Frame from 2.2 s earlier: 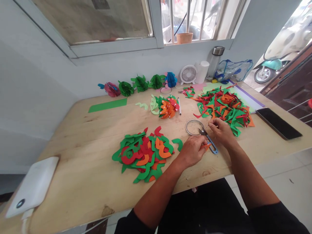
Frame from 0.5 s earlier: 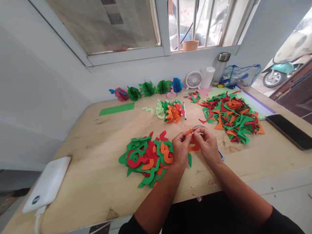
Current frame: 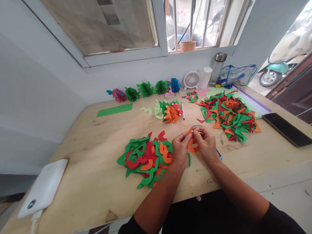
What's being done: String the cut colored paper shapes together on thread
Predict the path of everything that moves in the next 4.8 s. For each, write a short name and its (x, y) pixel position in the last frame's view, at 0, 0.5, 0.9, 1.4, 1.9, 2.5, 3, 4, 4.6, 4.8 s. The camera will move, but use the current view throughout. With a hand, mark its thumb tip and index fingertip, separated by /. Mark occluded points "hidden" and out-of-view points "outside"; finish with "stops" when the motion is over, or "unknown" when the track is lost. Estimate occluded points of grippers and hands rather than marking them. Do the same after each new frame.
orange curved paper cutout: (192, 144) (192, 144) (192, 144) (192, 143) (194, 145) (194, 142) (192, 137) (215, 156) (214, 153) (201, 141)
left hand: (193, 134)/(193, 131) (194, 134)/(194, 131) (194, 134)/(194, 133) (191, 133)/(192, 134) (194, 135)/(195, 134) (196, 135)/(196, 138) (193, 134)/(193, 137) (211, 157)/(213, 160) (211, 153)/(214, 155) (202, 140)/(203, 142)

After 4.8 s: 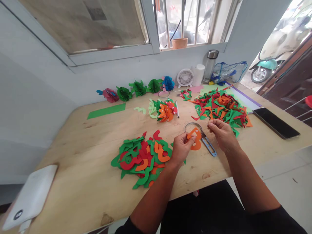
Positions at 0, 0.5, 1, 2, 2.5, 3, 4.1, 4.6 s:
orange curved paper cutout: (195, 138) (179, 131) (177, 131) (180, 131) (179, 131) (180, 132) (189, 132) (195, 139)
left hand: (196, 137)/(197, 139) (180, 129)/(180, 130) (181, 130)/(180, 130) (186, 131)/(185, 130) (186, 131)/(184, 130) (187, 132)/(185, 131) (194, 136)/(192, 140) (198, 143)/(197, 148)
right hand: (207, 124)/(208, 126) (187, 130)/(187, 132) (184, 131)/(185, 132) (186, 130)/(188, 132) (186, 130)/(186, 132) (186, 131)/(187, 133) (189, 130)/(189, 133) (194, 127)/(194, 131)

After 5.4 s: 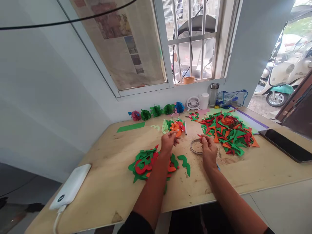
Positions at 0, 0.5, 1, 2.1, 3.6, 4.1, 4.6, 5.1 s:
green curved paper cutout: (185, 163) (185, 163) (189, 166) (188, 153) (187, 152) (185, 151) (183, 153) (183, 156)
blue-handled snips: (218, 168) (218, 168) (218, 168) (218, 168) (218, 168) (218, 168) (218, 168) (211, 154)
left hand: (176, 132)/(177, 133) (180, 140)/(181, 139) (181, 162)/(186, 159) (183, 153)/(186, 155) (183, 157)/(181, 152) (184, 157)/(180, 152) (181, 155)/(177, 150) (198, 156)/(199, 152)
right hand: (203, 138)/(201, 136) (210, 138)/(205, 137) (208, 138)/(203, 138) (187, 148)/(184, 149) (186, 152)/(183, 151) (186, 152)/(182, 149) (186, 154)/(182, 149) (210, 155)/(210, 152)

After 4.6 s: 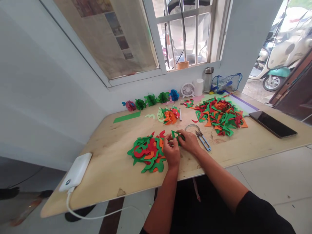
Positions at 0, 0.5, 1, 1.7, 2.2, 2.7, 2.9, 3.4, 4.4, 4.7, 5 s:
thin roll of white tape: (192, 130) (192, 130) (192, 130) (196, 121) (196, 125) (197, 126) (197, 126) (194, 125) (190, 123) stops
blue-handled snips: (203, 140) (202, 136) (206, 134) (212, 122) (211, 122) (213, 123) (213, 123) (212, 123) (203, 124) stops
left hand: (174, 139)/(171, 134) (190, 139)/(192, 135) (192, 136)/(194, 137) (196, 129)/(194, 130) (197, 133)/(198, 134) (197, 134)/(199, 135) (197, 134)/(198, 134) (194, 131)/(199, 126) (190, 129)/(194, 122) stops
right hand: (179, 138)/(176, 134) (202, 137)/(202, 135) (204, 136)/(204, 132) (208, 124)/(206, 123) (206, 123)/(205, 123) (206, 123)/(207, 126) (206, 123)/(208, 127) (206, 125)/(207, 129) (204, 123)/(201, 131) stops

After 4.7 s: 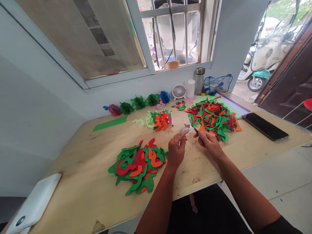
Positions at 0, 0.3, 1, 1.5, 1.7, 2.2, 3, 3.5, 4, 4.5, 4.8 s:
right hand: (198, 131)/(195, 140) (199, 131)/(195, 140) (198, 132)/(195, 138) (197, 134)/(196, 139) (197, 134)/(196, 140) (196, 135)/(195, 139) stops

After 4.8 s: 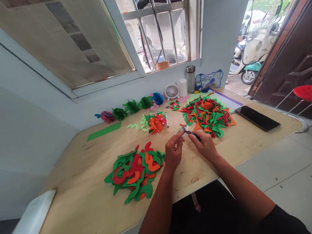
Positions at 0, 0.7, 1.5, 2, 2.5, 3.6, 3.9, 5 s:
thin roll of white tape: (180, 133) (178, 132) (178, 132) (178, 134) (178, 137) (177, 138) stops
left hand: (182, 139)/(185, 131) (179, 138)/(181, 130) (180, 138)/(181, 129) (180, 138)/(181, 130) (180, 138)/(182, 132) (180, 137)/(181, 132) stops

